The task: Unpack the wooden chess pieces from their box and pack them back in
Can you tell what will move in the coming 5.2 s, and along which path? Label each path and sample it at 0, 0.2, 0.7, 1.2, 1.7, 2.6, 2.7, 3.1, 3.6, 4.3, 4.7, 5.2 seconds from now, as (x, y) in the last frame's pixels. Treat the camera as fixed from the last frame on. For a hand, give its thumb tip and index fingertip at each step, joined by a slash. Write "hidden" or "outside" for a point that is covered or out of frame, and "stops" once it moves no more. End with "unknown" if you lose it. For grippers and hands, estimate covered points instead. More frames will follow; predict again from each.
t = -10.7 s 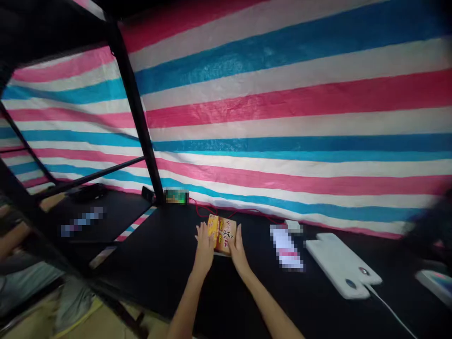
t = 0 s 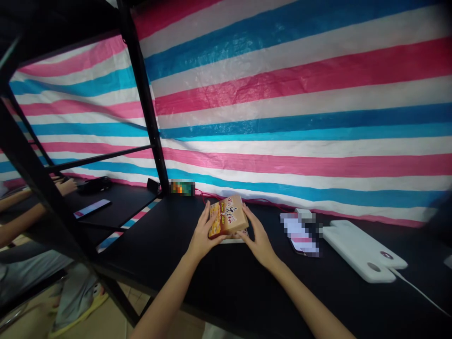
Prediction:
yellow printed box lid with white interior: (227, 217) (223, 209) (189, 212) (193, 215) (179, 214) (175, 217) stops
white chess box tray: (233, 238) (233, 238) (233, 238) (225, 230) stops
round wooden chess piece: hidden hidden hidden hidden hidden hidden hidden hidden (242, 234) (242, 228) (256, 228) hidden
left hand: (225, 236)/(218, 211) (220, 233)/(217, 217) (185, 220)/(167, 217) (205, 223)/(201, 215) (194, 218)/(193, 215) (214, 222)/(212, 227) stops
right hand: (240, 232)/(244, 208) (219, 236)/(222, 211) (187, 233)/(183, 220) (228, 218)/(223, 209) (249, 226)/(245, 216) (245, 228)/(239, 223) (246, 228)/(239, 222) (243, 229)/(240, 223) (242, 237)/(240, 231) (242, 230)/(243, 227) (255, 229)/(254, 224) (238, 235)/(236, 232)

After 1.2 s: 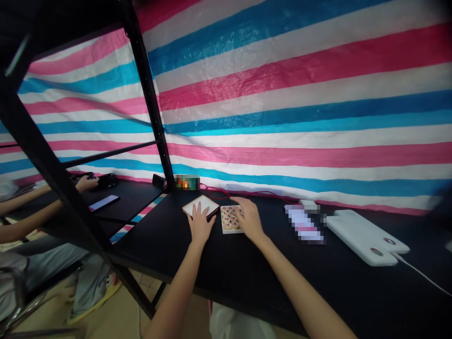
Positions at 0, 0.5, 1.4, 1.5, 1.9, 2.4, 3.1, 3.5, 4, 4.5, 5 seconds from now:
yellow printed box lid with white interior: (201, 207) (187, 206) (182, 210) stops
round wooden chess piece: hidden hidden hidden hidden hidden (249, 224) (248, 218) (262, 219) hidden hidden hidden
left hand: (212, 215)/(207, 208) (201, 210)/(200, 208) (221, 214)/(219, 218) stops
right hand: (235, 209)/(230, 200) (255, 216)/(251, 207) (252, 218)/(245, 215) (252, 218)/(245, 214) (249, 219)/(247, 214) (249, 227)/(247, 222) (249, 221)/(249, 218) (261, 220)/(259, 215) (245, 225)/(243, 222) stops

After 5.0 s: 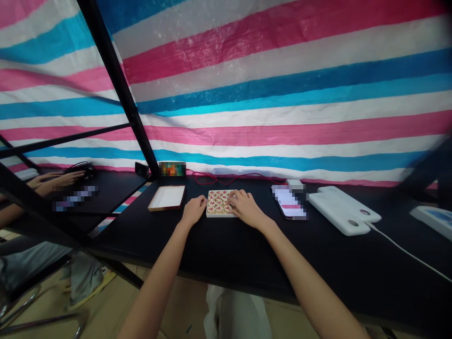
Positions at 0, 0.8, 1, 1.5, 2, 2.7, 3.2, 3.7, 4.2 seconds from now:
round wooden chess piece: (230, 206) (255, 201) (255, 202) stops
round wooden chess piece: hidden hidden hidden hidden (216, 207) (251, 196) (260, 201) (256, 201) (256, 201)
right hand: (230, 209)/(228, 205) (254, 202)/(256, 201) (254, 203)/(253, 197) (220, 212)/(216, 209) (220, 210)/(215, 206) (251, 197)/(252, 196) (261, 202)/(261, 201) (224, 207)/(220, 202) (214, 207)/(212, 204)

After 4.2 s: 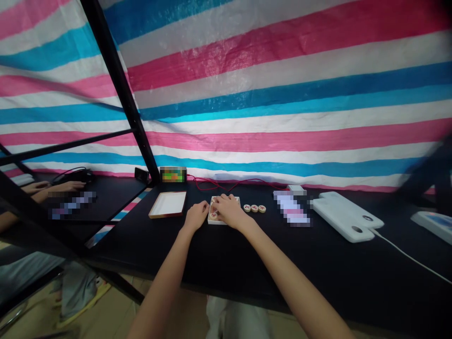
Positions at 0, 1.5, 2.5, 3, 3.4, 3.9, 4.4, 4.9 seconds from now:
round wooden chess piece: (214, 211) (255, 203) (249, 213) stops
round wooden chess piece: hidden hidden hidden hidden hidden (233, 211) (252, 201) (257, 213)
right hand: (218, 214)/(215, 211) (254, 205)/(252, 196) (251, 215)/(249, 210) (251, 214)/(247, 210) (239, 207)/(238, 204) (230, 214)/(233, 208) (250, 204)/(251, 199) (258, 215)/(257, 209)

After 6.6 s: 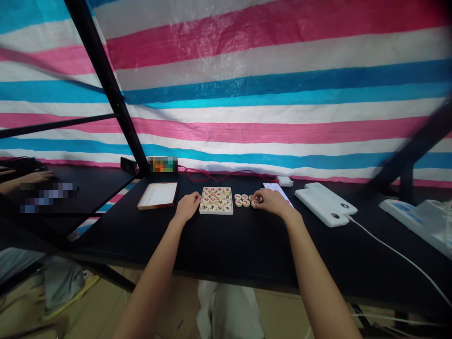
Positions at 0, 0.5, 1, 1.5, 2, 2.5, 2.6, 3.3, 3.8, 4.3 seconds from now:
round wooden chess piece: hidden hidden (222, 195) (262, 204) stops
round wooden chess piece: hidden hidden hidden hidden hidden (206, 200) (207, 199) (232, 194) (240, 209) hidden
right hand: (255, 205)/(253, 201) (224, 203)/(224, 198) (220, 199)/(223, 195) (263, 207)/(260, 202) (258, 202)/(256, 197) (205, 203)/(205, 197) (205, 203)/(206, 197) (232, 199)/(229, 193) (243, 211)/(237, 204) (218, 198)/(220, 194)

